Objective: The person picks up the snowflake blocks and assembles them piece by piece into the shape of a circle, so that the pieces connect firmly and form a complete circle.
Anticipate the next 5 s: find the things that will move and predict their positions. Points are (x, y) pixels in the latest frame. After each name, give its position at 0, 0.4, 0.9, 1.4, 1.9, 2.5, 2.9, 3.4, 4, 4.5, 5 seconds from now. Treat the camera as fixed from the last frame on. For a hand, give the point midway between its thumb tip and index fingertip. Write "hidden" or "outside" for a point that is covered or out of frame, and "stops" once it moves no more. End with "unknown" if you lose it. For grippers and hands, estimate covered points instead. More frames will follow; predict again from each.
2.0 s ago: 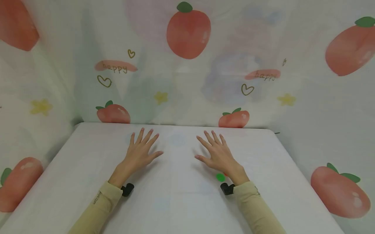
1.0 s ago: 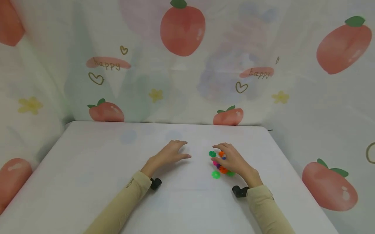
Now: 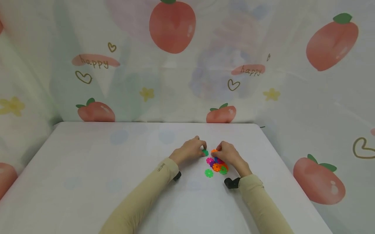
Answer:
dark green snowflake block: (205, 153) (200, 152) (172, 149) (165, 148) (165, 147) (165, 147) (164, 154) (158, 153) stops
orange snowflake block: (214, 152) (208, 149) (194, 145) (175, 145) (172, 146) (170, 147) (170, 151) (163, 149) stops
white snowflake block: hidden hidden hidden (211, 153) (211, 153) (211, 153) (211, 153) hidden hidden (205, 146) (186, 144)
left hand: (212, 153) (207, 151) (181, 149) (172, 148) (172, 148) (172, 148) (174, 147) (168, 147) stops
right hand: (221, 153) (215, 148) (199, 143) (182, 142) (178, 144) (176, 144) (175, 146) (196, 144) (218, 151) (211, 146) (192, 142)

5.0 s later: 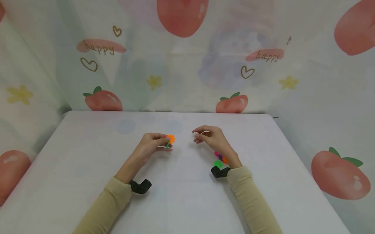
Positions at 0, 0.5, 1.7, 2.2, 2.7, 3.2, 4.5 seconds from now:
dark green snowflake block: (168, 144) (171, 147) (172, 151) (169, 157) (169, 159) (169, 157) (167, 154)
orange snowflake block: (171, 139) (174, 141) (173, 145) (169, 152) (169, 153) (168, 152) (168, 149)
white snowflake block: (195, 136) (183, 139) (179, 141) (173, 145) (172, 147) (170, 146) (172, 143)
light green snowflake block: (218, 164) (218, 164) (218, 164) (218, 164) (218, 164) (218, 164) (195, 149)
left hand: (177, 139) (180, 141) (180, 144) (182, 146) (181, 146) (178, 144) (179, 143)
right hand: (201, 135) (189, 138) (186, 140) (181, 143) (198, 143) (223, 160) (201, 147)

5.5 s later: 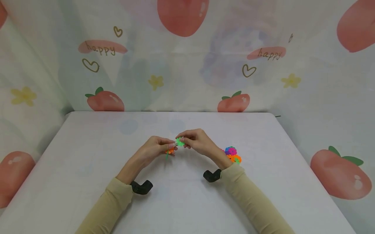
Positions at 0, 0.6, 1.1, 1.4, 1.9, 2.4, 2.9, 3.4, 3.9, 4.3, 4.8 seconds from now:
dark green snowflake block: (168, 155) (169, 161) (168, 165) (167, 164) (166, 163) (166, 163) (168, 163) (168, 160) (169, 162) (170, 162) (176, 165)
light green snowflake block: (180, 142) (178, 146) (175, 145) (173, 144) (172, 143) (172, 143) (173, 143) stops
pink snowflake block: (221, 152) (221, 152) (221, 152) (221, 152) (221, 152) (220, 153) (208, 143) (191, 141) (182, 143) (181, 143) (180, 140)
right hand: (186, 139) (183, 142) (190, 142) (205, 142) (226, 149) (228, 151) (216, 144) (199, 142) (189, 143) stops

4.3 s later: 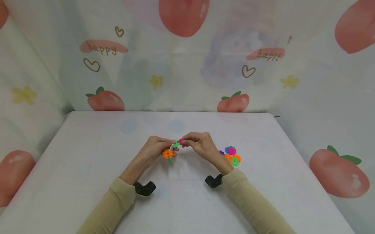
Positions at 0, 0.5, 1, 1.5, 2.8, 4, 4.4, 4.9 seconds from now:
dark green snowflake block: (171, 161) (177, 164) (174, 169) (177, 166) (176, 165) (171, 163) (168, 162) (168, 168)
orange snowflake block: (168, 153) (172, 157) (170, 163) (171, 161) (170, 160) (168, 158) (165, 157) (165, 162)
white snowflake block: (172, 148) (174, 150) (172, 155) (171, 153) (170, 152) (171, 151) (168, 150) (169, 155)
light green snowflake block: (176, 144) (176, 144) (174, 152) (171, 149) (171, 148) (176, 148) (173, 148) (174, 153)
pink snowflake block: (181, 142) (181, 139) (180, 145) (176, 142) (176, 141) (183, 144) (179, 145) (180, 150)
purple snowflake block: (221, 153) (221, 153) (221, 153) (221, 153) (203, 144) (186, 144) (172, 138) (173, 143)
right hand: (188, 143) (188, 141) (190, 141) (216, 146) (211, 143) (186, 145) (183, 139) (182, 144)

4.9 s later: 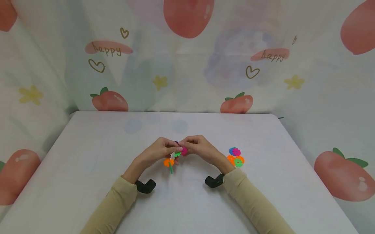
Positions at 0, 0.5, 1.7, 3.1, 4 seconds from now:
dark green snowflake block: (171, 169) (171, 171) (179, 166) (189, 173) (184, 166)
orange snowflake block: (169, 162) (170, 165) (174, 161) (182, 171) (177, 164)
white snowflake block: (173, 156) (174, 158) (174, 154) (178, 164) (174, 157)
light green snowflake block: (178, 154) (179, 156) (175, 149) (174, 158) (170, 151)
pink snowflake block: (184, 151) (186, 153) (181, 142) (176, 152) (173, 144)
purple snowflake block: (178, 144) (180, 145) (186, 139) (179, 145) (176, 139)
left hand: (190, 150) (192, 152) (187, 144) (186, 146) (182, 140)
right hand: (186, 145) (186, 146) (193, 138) (207, 141) (242, 151)

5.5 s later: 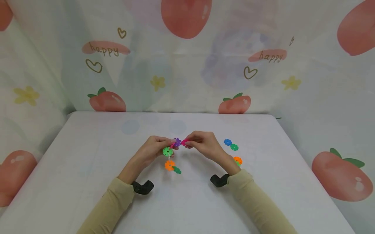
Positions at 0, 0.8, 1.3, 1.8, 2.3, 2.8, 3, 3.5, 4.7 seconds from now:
dark green snowflake block: (177, 170) (177, 170) (183, 170) (190, 175) (185, 167) (185, 165) (185, 165) (186, 167) (181, 181)
orange snowflake block: (170, 166) (170, 166) (176, 167) (183, 176) (177, 169) (177, 167) (177, 166) (178, 168) (173, 177)
white snowflake block: (169, 159) (170, 159) (174, 160) (178, 171) (172, 164) (171, 163) (171, 162) (172, 164) (169, 171)
light green snowflake block: (168, 151) (168, 152) (171, 154) (172, 165) (166, 159) (166, 158) (166, 158) (167, 160) (166, 165)
pink snowflake block: (172, 146) (172, 146) (175, 147) (173, 159) (166, 153) (166, 151) (166, 151) (167, 153) (168, 157)
purple snowflake block: (176, 142) (176, 143) (178, 143) (174, 154) (167, 149) (166, 147) (166, 146) (168, 148) (172, 154)
pink snowflake block: (185, 142) (181, 142) (183, 141) (178, 147) (171, 141) (170, 139) (170, 139) (172, 141) (178, 148)
blue snowflake block: (228, 142) (228, 142) (228, 142) (228, 142) (228, 142) (226, 140) (227, 139) (216, 137) (184, 145)
left hand: (182, 142) (182, 142) (184, 144) (186, 149) (178, 143) (177, 142) (177, 142) (178, 144) (184, 150)
right hand: (193, 142) (189, 142) (190, 142) (189, 142) (223, 135) (234, 140) (235, 142) (221, 137) (192, 142)

